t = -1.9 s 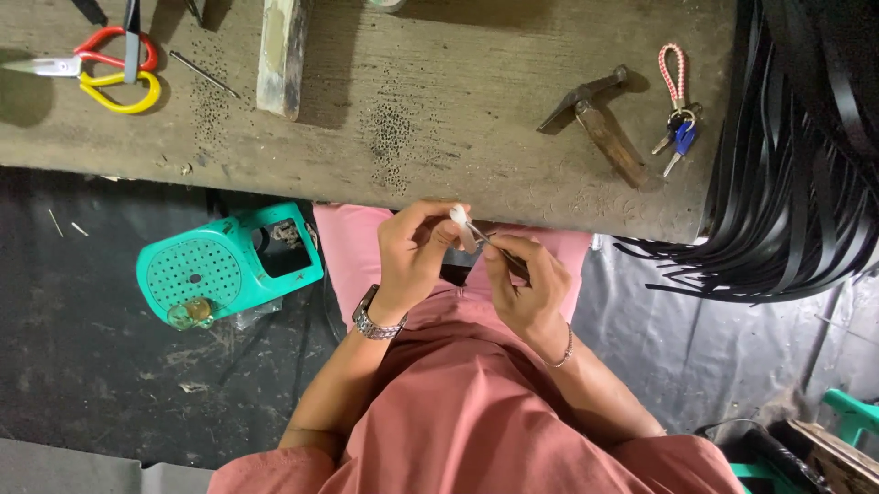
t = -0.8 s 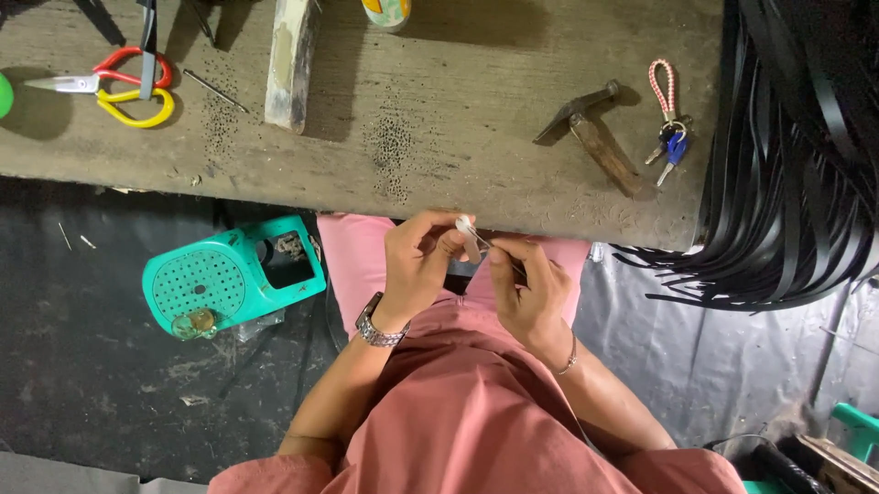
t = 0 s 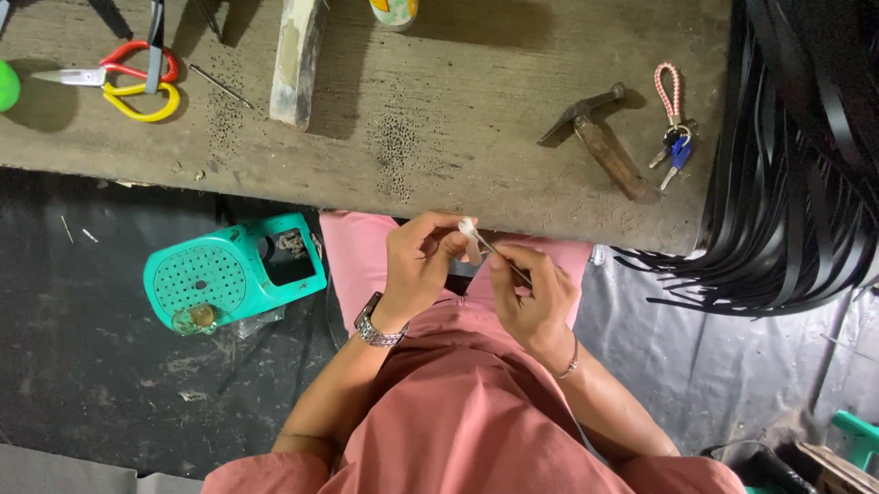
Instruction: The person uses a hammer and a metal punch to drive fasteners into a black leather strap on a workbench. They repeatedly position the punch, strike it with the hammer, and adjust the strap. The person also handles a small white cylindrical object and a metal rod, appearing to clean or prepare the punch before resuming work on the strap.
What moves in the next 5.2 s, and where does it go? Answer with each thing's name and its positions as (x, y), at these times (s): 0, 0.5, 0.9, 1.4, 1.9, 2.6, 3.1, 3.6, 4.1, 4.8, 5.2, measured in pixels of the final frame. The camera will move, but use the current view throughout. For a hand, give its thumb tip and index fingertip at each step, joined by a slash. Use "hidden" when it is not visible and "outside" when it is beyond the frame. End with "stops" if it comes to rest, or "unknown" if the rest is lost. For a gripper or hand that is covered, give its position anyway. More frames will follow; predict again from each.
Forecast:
white wax stick: (470, 239) (471, 242) (469, 239) (443, 232) (287, 177) (278, 154) stops
thin metal punch: (500, 257) (503, 262) (501, 262) (508, 257) (505, 266) (488, 222) (494, 211) (513, 227) (770, 265) (743, 269) (611, 206)
left hand: (470, 232)/(474, 224) (471, 234)/(475, 225) (466, 232)/(471, 223) (433, 224)/(437, 214) (272, 169)/(279, 159) (276, 146)/(275, 145) (366, 176)/(369, 173) (494, 202)/(498, 207) (558, 186)/(572, 182) (562, 208)/(575, 212) (557, 231)/(548, 238)
right hand: (494, 253)/(498, 249) (493, 258)/(498, 256) (493, 257)/(497, 253) (524, 250)/(500, 264) (520, 251)/(493, 282) (496, 227)/(486, 232) (504, 216)/(490, 218) (526, 231)/(518, 233) (748, 251)/(760, 249) (724, 255)/(730, 267) (599, 200)/(590, 216)

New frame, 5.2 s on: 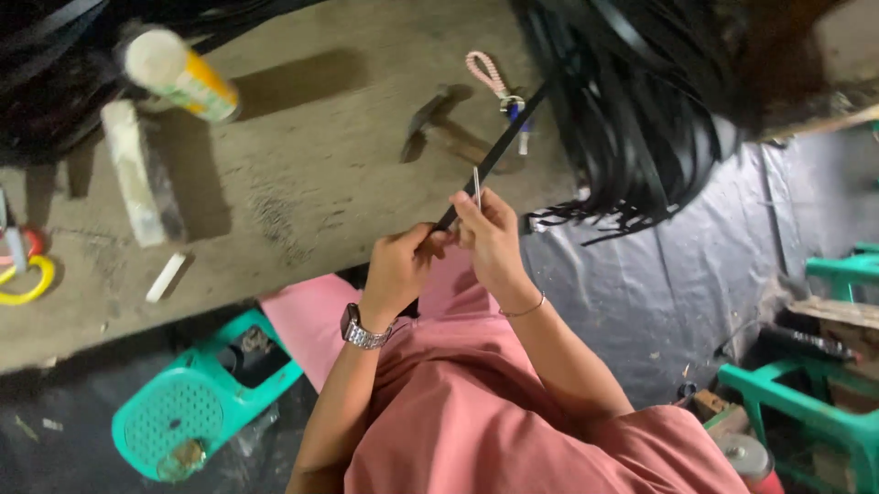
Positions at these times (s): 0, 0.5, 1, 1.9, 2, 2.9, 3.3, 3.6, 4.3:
thin metal punch: (478, 191) (277, 100) (374, 151) (445, 245) (450, 241) (370, 216) (358, 204) (306, 246) (304, 246)
black leather strap: (505, 140) (318, 179) (299, 158) (323, 168) (344, 168) (337, 175) (320, 184) (303, 184) (353, 173)
left hand: (444, 233)/(444, 241) (377, 258)/(398, 255) (324, 226)/(347, 230) (351, 209)/(362, 222) (362, 212)/(369, 226) (366, 239)/(337, 203) (350, 232)/(358, 219) (298, 259)/(310, 251) (289, 251)/(308, 248)
right hand: (466, 191)/(465, 207) (271, 102)/(270, 115) (364, 145)/(348, 157) (433, 245)/(419, 260) (441, 241)/(426, 253) (364, 207)/(366, 216) (358, 201)/(355, 211) (355, 221)/(339, 227) (374, 233)/(356, 196)

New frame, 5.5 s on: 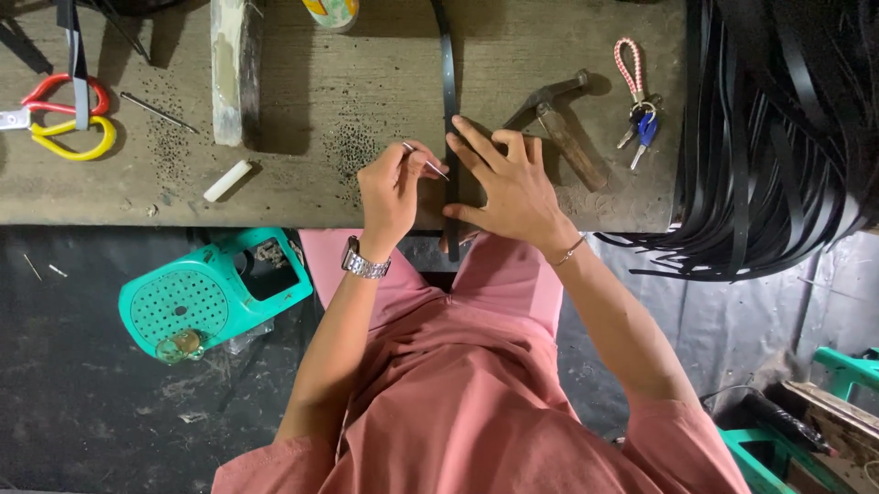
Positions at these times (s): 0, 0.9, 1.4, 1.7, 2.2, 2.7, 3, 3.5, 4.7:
thin metal punch: (426, 162) (439, 158) (446, 159) (444, 152) (451, 163) (456, 167) (454, 172) (458, 172) (424, 144)
wooden-handled hammer: (560, 130) (560, 130) (560, 130) (560, 130) (560, 130) (542, 168) (507, 192) (511, 190) (554, 142)
left hand: (418, 150)/(428, 158) (437, 149)/(443, 158) (448, 151)/(451, 166) (443, 141)/(450, 157) (454, 159)/(456, 173) (454, 169)/(461, 176) (451, 167)/(458, 180) (452, 167)/(456, 184) (416, 130)/(433, 143)
right hand: (439, 213)/(449, 135) (443, 213)/(451, 138) (444, 217)/(453, 145) (440, 215)/(452, 141) (499, 172)/(511, 128) (529, 190)/(549, 189) (502, 216)/(518, 206) (514, 215)/(543, 229) (450, 200)/(457, 162)

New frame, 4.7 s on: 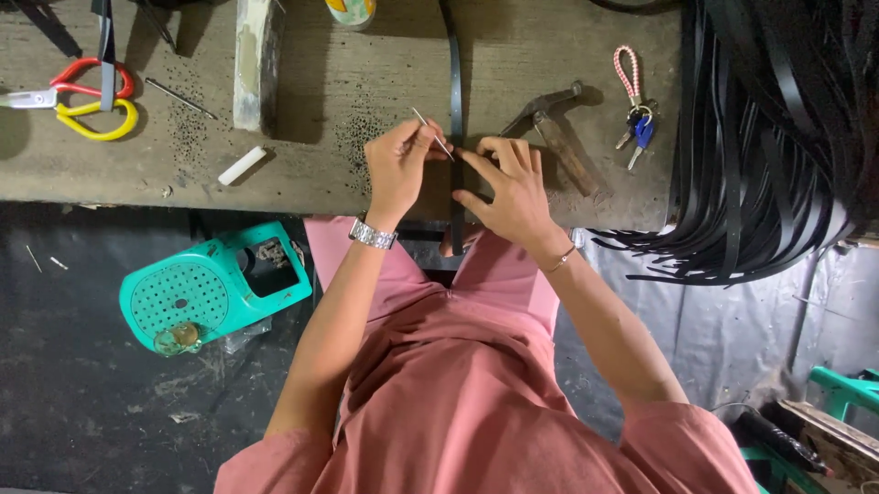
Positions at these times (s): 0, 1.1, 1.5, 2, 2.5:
thin metal punch: (433, 134) (451, 141) (460, 148) stops
wooden-handled hammer: (556, 140) (556, 140) (563, 125) (522, 147) (564, 123)
left hand: (426, 120)/(441, 135) (452, 142)/(460, 146) (459, 148)/(469, 149) (457, 150)/(459, 162) (462, 150)/(464, 160)
right hand: (455, 191)/(463, 155) (497, 171)/(495, 144) (558, 146)/(576, 138) (522, 173)/(548, 183) (483, 166)/(486, 141)

